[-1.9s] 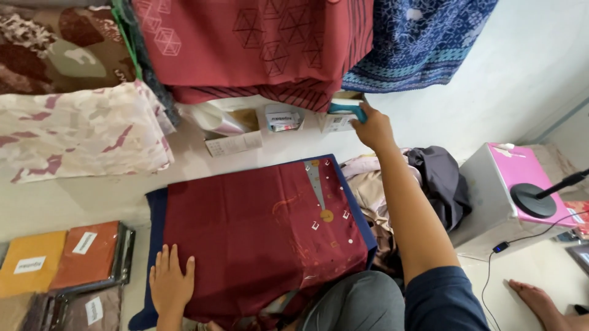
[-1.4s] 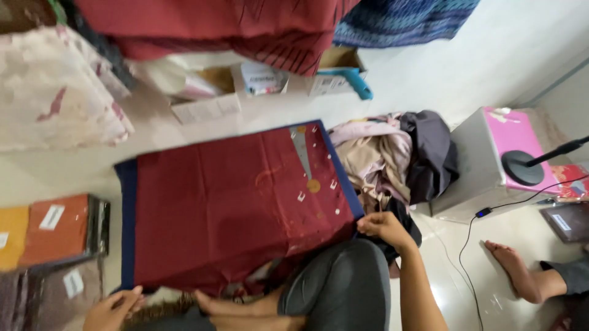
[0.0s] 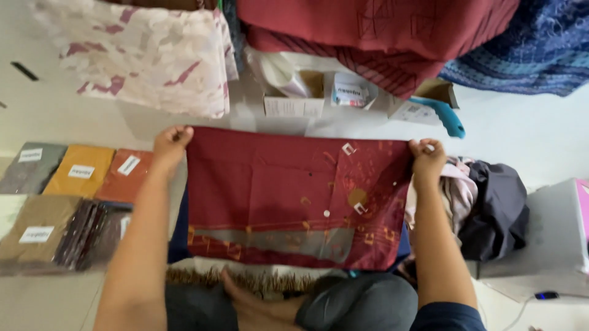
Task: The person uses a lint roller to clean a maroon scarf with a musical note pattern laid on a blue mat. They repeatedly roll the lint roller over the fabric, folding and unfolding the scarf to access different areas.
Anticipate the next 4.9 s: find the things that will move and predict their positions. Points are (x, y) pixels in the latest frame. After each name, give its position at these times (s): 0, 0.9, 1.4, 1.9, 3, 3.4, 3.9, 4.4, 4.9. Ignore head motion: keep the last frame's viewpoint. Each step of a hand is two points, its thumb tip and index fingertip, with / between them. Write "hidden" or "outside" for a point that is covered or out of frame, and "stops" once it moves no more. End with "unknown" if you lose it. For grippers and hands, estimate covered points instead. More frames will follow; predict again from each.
blue lint roller: (438, 109) (438, 109) (438, 109) (438, 109) (311, 216) (210, 189) (284, 251) (248, 145) (307, 247)
left hand: (191, 129)/(189, 131) (210, 136)/(203, 136) (260, 178)/(254, 161) (251, 220)/(243, 198) (179, 221)/(185, 216) (176, 225)/(179, 221) (227, 214)/(217, 194) (233, 217)/(218, 197) (234, 217)/(219, 199)
right hand: (413, 141)/(422, 143) (383, 144)/(394, 142) (332, 189)/(338, 170) (335, 237)/(343, 212) (342, 248)/(339, 222) (227, 206)/(218, 188) (293, 276)/(296, 251) (250, 163)/(254, 147) (314, 272)/(316, 250)

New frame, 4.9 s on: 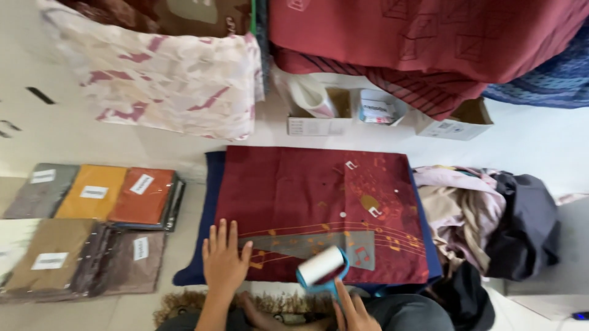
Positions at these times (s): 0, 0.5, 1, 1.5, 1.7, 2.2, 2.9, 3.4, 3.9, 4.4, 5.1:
blue lint roller: (326, 273) (314, 169) (361, 270) (362, 176) (362, 171) (406, 273) (398, 194) (436, 268) (477, 111) (465, 130) (465, 130)
maroon scarf with musical notes: (320, 216) (320, 216) (320, 216) (320, 216) (320, 216) (320, 216) (320, 216) (320, 216) (320, 216) (320, 216) (309, 211)
left hand: (250, 243)/(234, 223) (248, 245)/(232, 223) (248, 243)/(232, 223) (247, 244)/(231, 223) (246, 244)/(231, 224) (244, 241)/(229, 222) (241, 241)/(225, 223) (240, 240)/(224, 223) (240, 240)/(224, 221) (241, 269)/(228, 235) (207, 244)/(201, 244)
right hand: (335, 300)/(337, 276) (315, 189)/(320, 173) (368, 298)/(374, 273) (362, 193)/(368, 179) (362, 188)/(368, 173) (409, 301)/(419, 278) (398, 215)/(404, 197) (451, 294)/(455, 270) (479, 134)/(488, 115) (445, 222)/(455, 202) (410, 257)/(409, 253)

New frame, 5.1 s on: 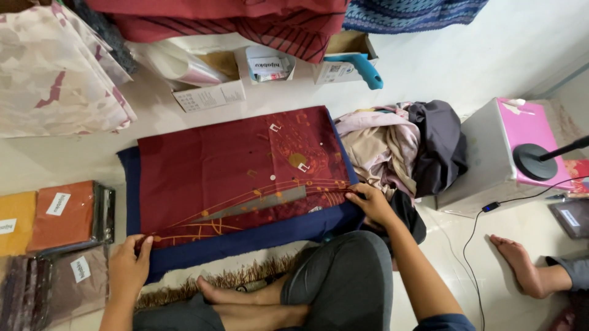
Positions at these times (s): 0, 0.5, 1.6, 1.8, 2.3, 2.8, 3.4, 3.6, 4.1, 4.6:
maroon scarf with musical notes: (244, 179) (249, 195) (245, 176) (245, 178) (246, 173) (247, 173) (279, 319) outside outside outside
left hand: (149, 238)/(145, 240) (124, 246)/(125, 244) (149, 151)/(142, 154) (153, 174)/(140, 172) (163, 182)/(145, 192) (155, 180)/(147, 184) (165, 324)/outside outside outside/(193, 320) outside
right hand: (347, 195)/(347, 193) (365, 190)/(363, 191) (326, 122)/(328, 119) (329, 139)/(332, 133) (328, 157)/(344, 156) (329, 142)/(336, 140) (371, 258)/(383, 262) (379, 279)/(389, 281) (360, 276)/(356, 257) (368, 263)/(370, 260)

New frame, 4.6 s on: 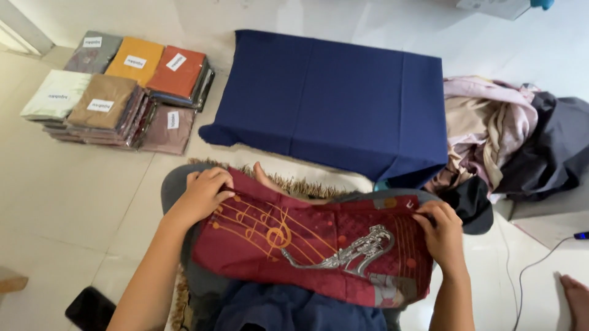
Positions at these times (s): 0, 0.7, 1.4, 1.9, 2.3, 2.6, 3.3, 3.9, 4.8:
blue lint roller: (541, 4) (541, 4) (541, 4) (541, 4) (541, 4) (541, 4) (379, 97) (262, 59) (304, 44)
maroon scarf with musical notes: (313, 244) (339, 101) (334, 92) (328, 112) (328, 110) (334, 110) stops
left hand: (231, 194)/(228, 190) (227, 8)/(222, 10) (276, 35)/(268, 27) (273, 60)/(263, 47) (287, 99)/(278, 82) (266, 102)/(259, 83) (224, 93)/(228, 91) (237, 95)/(236, 93) (271, 92)/(266, 78)
right hand: (415, 214)/(419, 212) (497, 47)/(498, 47) (411, 64)/(432, 54) (408, 74)/(426, 63) (365, 124)/(375, 104) (460, 100)/(474, 96) (390, 116)/(394, 97) (277, 81)/(268, 63) (302, 61)/(305, 54)

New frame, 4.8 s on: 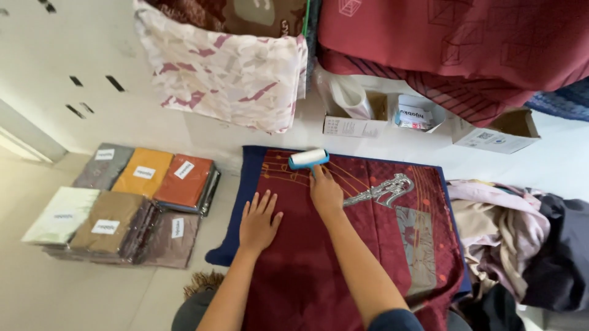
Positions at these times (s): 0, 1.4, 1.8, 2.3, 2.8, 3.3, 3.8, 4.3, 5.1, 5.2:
blue lint roller: (311, 163) (389, 285) (380, 168) (403, 296) (412, 173) (437, 298) (421, 174) (457, 281) (367, 246) (411, 261)
left hand: (281, 212)/(275, 196) (281, 215)/(274, 196) (281, 215)/(274, 197) (280, 215)/(273, 197) (278, 215)/(271, 198) (276, 216)/(268, 199) (278, 215)/(270, 197) (278, 215)/(274, 200) (258, 231)/(257, 219) (258, 231)/(256, 219)
right hand: (311, 179)/(313, 172) (395, 319)/(399, 301) (378, 189)/(383, 178) (412, 312)/(413, 314) (411, 196)/(416, 183) (430, 313)/(444, 291) (423, 200)/(430, 185) (460, 320)/(472, 298) (391, 264)/(383, 247) (437, 282)/(430, 263)

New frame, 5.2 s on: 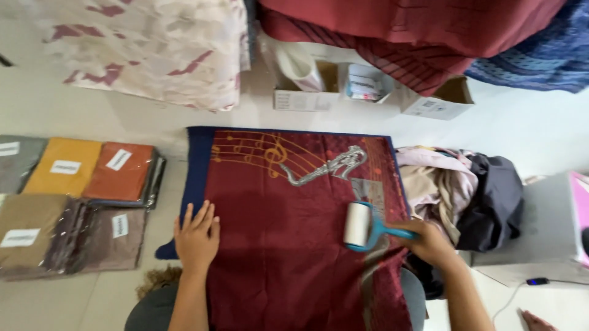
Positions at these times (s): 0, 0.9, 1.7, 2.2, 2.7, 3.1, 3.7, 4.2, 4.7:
blue lint roller: (370, 227) (444, 94) (456, 100) stops
maroon scarf with musical notes: (304, 228) (304, 228) (300, 236) (302, 239) (297, 243) (289, 199) (290, 203) (289, 203) (286, 220)
left hand: (216, 217)/(213, 205) (214, 218)/(209, 204) (217, 267)/(200, 262) (195, 261)/(195, 266) (170, 156)/(159, 148) (200, 120)/(195, 122) (212, 120)/(203, 119) (244, 146)/(238, 130) (180, 206)/(174, 210)
right hand: (393, 243)/(387, 226) (455, 106)/(462, 93) (387, 259)/(386, 256) (408, 265)/(405, 257) (445, 170)/(458, 160) (389, 131)/(394, 130) (380, 138)/(391, 131) (344, 151)/(348, 136) (412, 229)/(411, 237)

